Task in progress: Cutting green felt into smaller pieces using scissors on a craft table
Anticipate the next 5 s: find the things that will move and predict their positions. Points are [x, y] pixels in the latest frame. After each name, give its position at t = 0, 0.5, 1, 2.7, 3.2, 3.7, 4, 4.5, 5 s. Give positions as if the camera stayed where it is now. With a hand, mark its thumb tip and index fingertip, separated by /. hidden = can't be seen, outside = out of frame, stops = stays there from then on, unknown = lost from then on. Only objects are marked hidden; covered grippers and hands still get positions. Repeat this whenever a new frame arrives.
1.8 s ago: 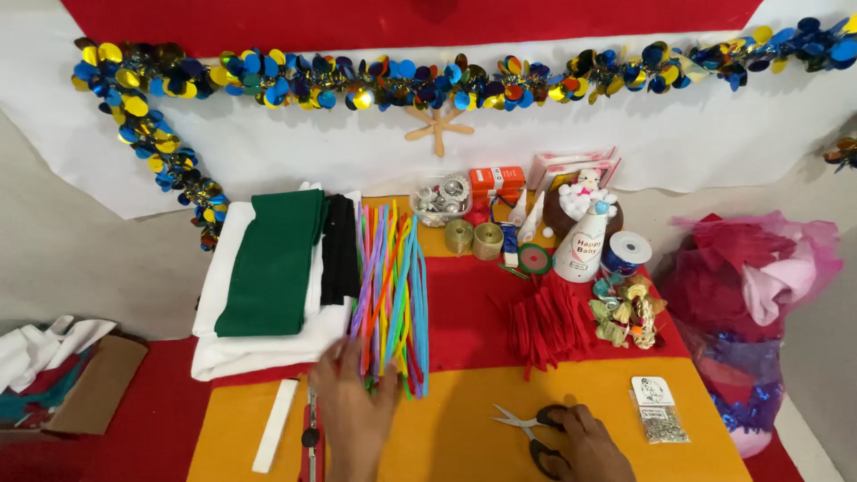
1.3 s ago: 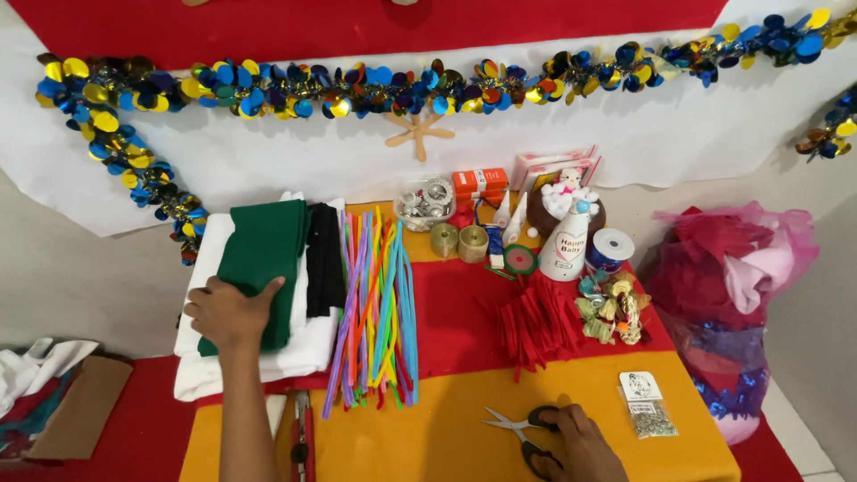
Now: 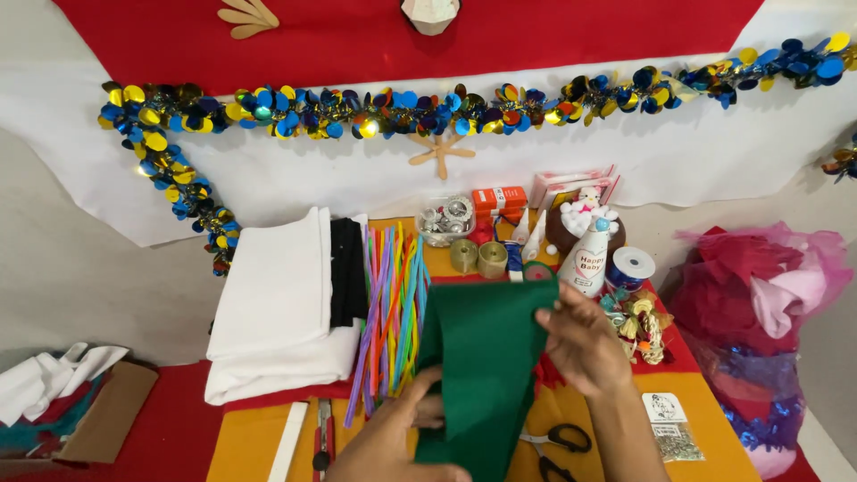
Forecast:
long green felt strip: [485, 368] [495, 394] [503, 369] [529, 385] [513, 396] [471, 430] [451, 431] [458, 414] [373, 382]
left hand: [469, 477]/[455, 370] [469, 393]/[463, 355] [460, 459]/[440, 402] unknown
right hand: [538, 316]/[533, 294] [535, 363]/[520, 345] [536, 319]/[534, 294] [576, 338]/[560, 314] [535, 401]/[531, 368] [536, 480]/[541, 451] [494, 445]/[484, 399] [508, 387]/[499, 349] [506, 400]/[489, 387]

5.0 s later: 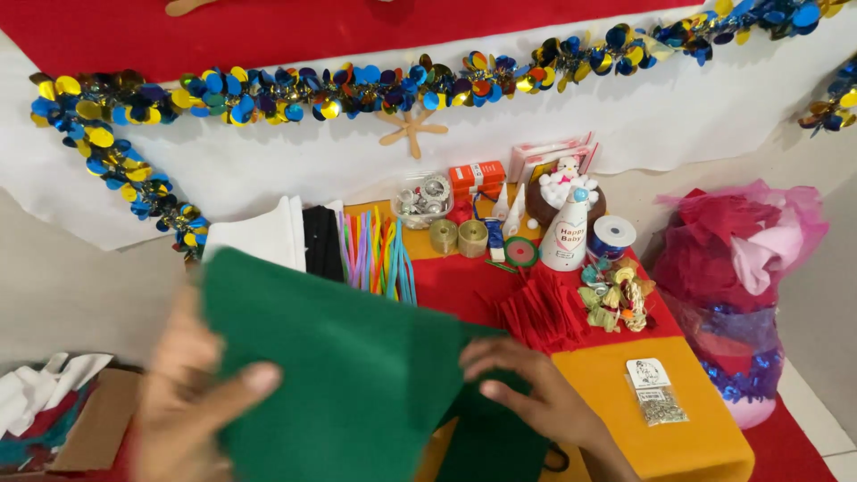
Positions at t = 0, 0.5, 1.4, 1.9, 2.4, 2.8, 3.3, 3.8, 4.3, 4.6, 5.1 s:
long green felt strip: [341, 382] [512, 344] [485, 381] [476, 391] [476, 397] [478, 400] [475, 400] [472, 403] [475, 399] [474, 396] [479, 392]
black-handled scissors: [553, 457] [553, 457] [565, 428] [562, 436] [639, 456] [601, 454] [592, 444] [585, 434] [583, 434] stops
left hand: [258, 369]/[204, 326] [459, 469]/[438, 404] [469, 466]/[441, 419] [457, 459]/[426, 385] [452, 414]/[426, 354] [464, 418]/[440, 365] [469, 422]/[435, 347] [465, 420]/[434, 344] [485, 426]/[454, 346] [484, 424]/[456, 345] [497, 428]/[468, 347]
right hand: [488, 385]/[471, 373] [533, 324]/[533, 277] [558, 465]/[559, 432] [557, 453]/[574, 413] [659, 436]/[652, 451] outside outside/[604, 469] [621, 465]/[613, 458] [625, 442]/[615, 451] [614, 444]/[626, 453] outside/[626, 433]

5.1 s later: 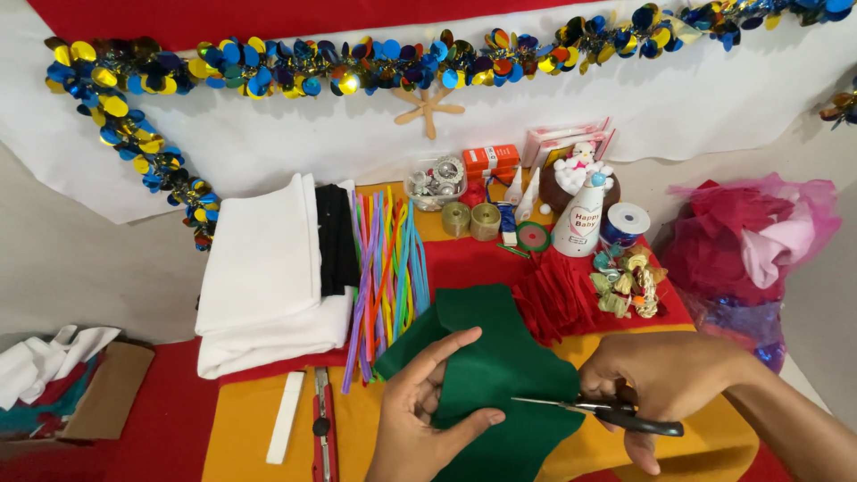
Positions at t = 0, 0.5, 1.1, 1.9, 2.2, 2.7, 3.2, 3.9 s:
long green felt strip: [489, 372] [484, 364] [475, 349] [461, 342] [468, 340] [466, 322] [497, 374] [505, 346]
small green felt piece: hidden hidden hidden hidden [495, 441] [492, 446] [415, 416] [424, 403]
black-handled scissors: [592, 408] [572, 398] [569, 403] [551, 401] [603, 381] [490, 360] [454, 321] [501, 239]
left hand: [506, 408]/[479, 327] [507, 404]/[478, 326] [523, 413]/[497, 334] [534, 415]/[508, 336] [489, 415]/[456, 329] [484, 416]/[455, 323] [391, 369]/[375, 342] [400, 341]/[384, 327]
right hand: outside/[633, 417] [599, 442]/[615, 427] [605, 471]/[617, 405] [564, 444]/[584, 415] [636, 437]/[630, 392] [475, 375]/[479, 341] [464, 335]/[464, 305] [495, 259]/[507, 243]

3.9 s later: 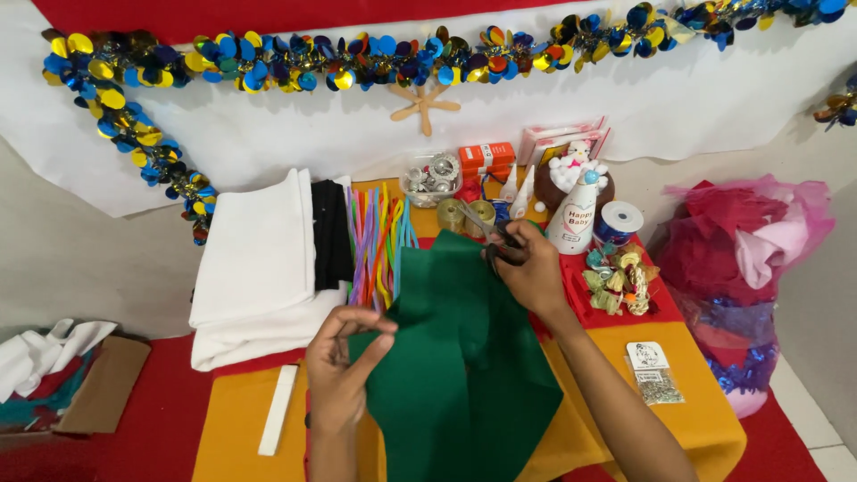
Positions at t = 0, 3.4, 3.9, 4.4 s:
long green felt strip: [498, 341] [469, 373] [523, 122] [711, 230]
small green felt piece: [415, 395] [58, 459] [327, 400] [452, 359]
black-handled scissors: [495, 236] [460, 276] [656, 86] [821, 304]
left hand: [392, 334]/[377, 320] outside [273, 338]/[296, 337] [472, 249]/[451, 232]
right hand: [489, 256]/[501, 240] [471, 299]/[466, 263] [589, 98]/[646, 63] [809, 296]/[808, 270]

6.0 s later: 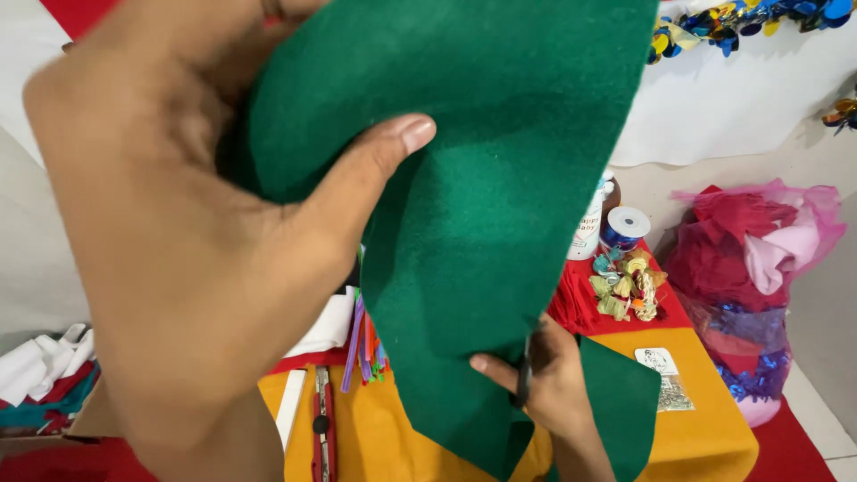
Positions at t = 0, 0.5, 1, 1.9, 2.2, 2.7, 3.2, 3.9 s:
long green felt strip: [475, 201] [395, 253] [494, 387] [492, 345] [488, 384] [465, 371] [442, 324] [510, 374]
black-handled scissors: [526, 364] [610, 347] [584, 263] [630, 255] [564, 267] [581, 268] [562, 280] [644, 244]
left hand: [419, 186]/[362, 93] [309, 110]/[254, 35] [390, 305]/[390, 355] [419, 308]/[441, 317] [458, 302]/[453, 288] [424, 254]/[413, 197] [397, 256]/[364, 177] [457, 318]/[417, 244]
right hand: [476, 359]/[498, 300] [549, 388]/[538, 327] [521, 285]/[549, 296] [556, 276]/[583, 282] [494, 286]/[512, 276] [541, 285]/[560, 240] [518, 288]/[538, 262] [572, 277]/[577, 264]

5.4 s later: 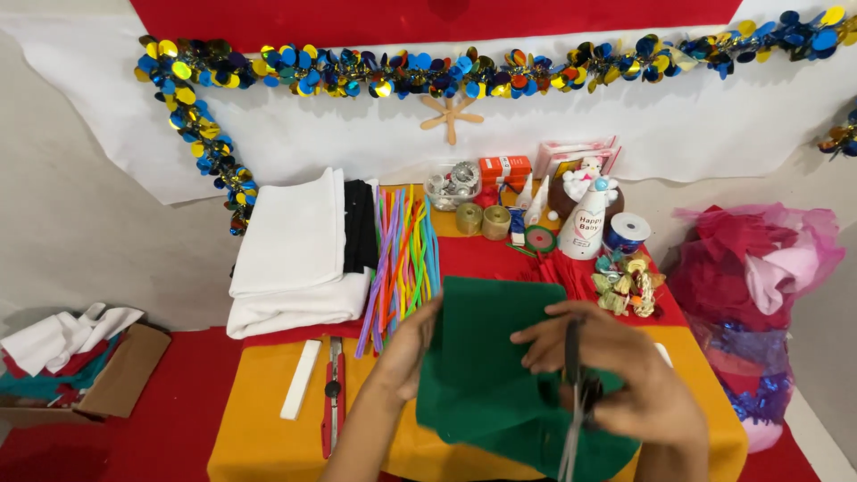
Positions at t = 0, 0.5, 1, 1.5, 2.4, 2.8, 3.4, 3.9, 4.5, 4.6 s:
long green felt strip: [493, 355] [483, 357] [308, 220] [319, 237] [310, 237] stops
small green felt piece: [596, 453] [596, 453] [596, 453] [596, 453] [548, 358] [480, 355] [427, 310] [421, 309] stops
black-handled scissors: [577, 402] [563, 394] [609, 353] [530, 413] [641, 373] [551, 282] [495, 388] [504, 381] stops
left hand: [440, 296]/[462, 286] [465, 328]/[469, 306] [289, 192]/[276, 194] [346, 248]/[310, 218] [468, 374]/[477, 355] [465, 349]/[474, 335] [446, 355]/[416, 317] [434, 352]/[413, 319] [429, 353]/[403, 319] [430, 355]/[404, 319]
right hand: [582, 413]/[538, 379] [530, 430]/[523, 400] [582, 359]/[585, 355] [536, 436]/[535, 406] [604, 360]/[620, 369] [547, 303]/[540, 283] [509, 372]/[510, 374] [534, 306]/[549, 301] [548, 300]/[555, 300] [551, 300]/[553, 298]

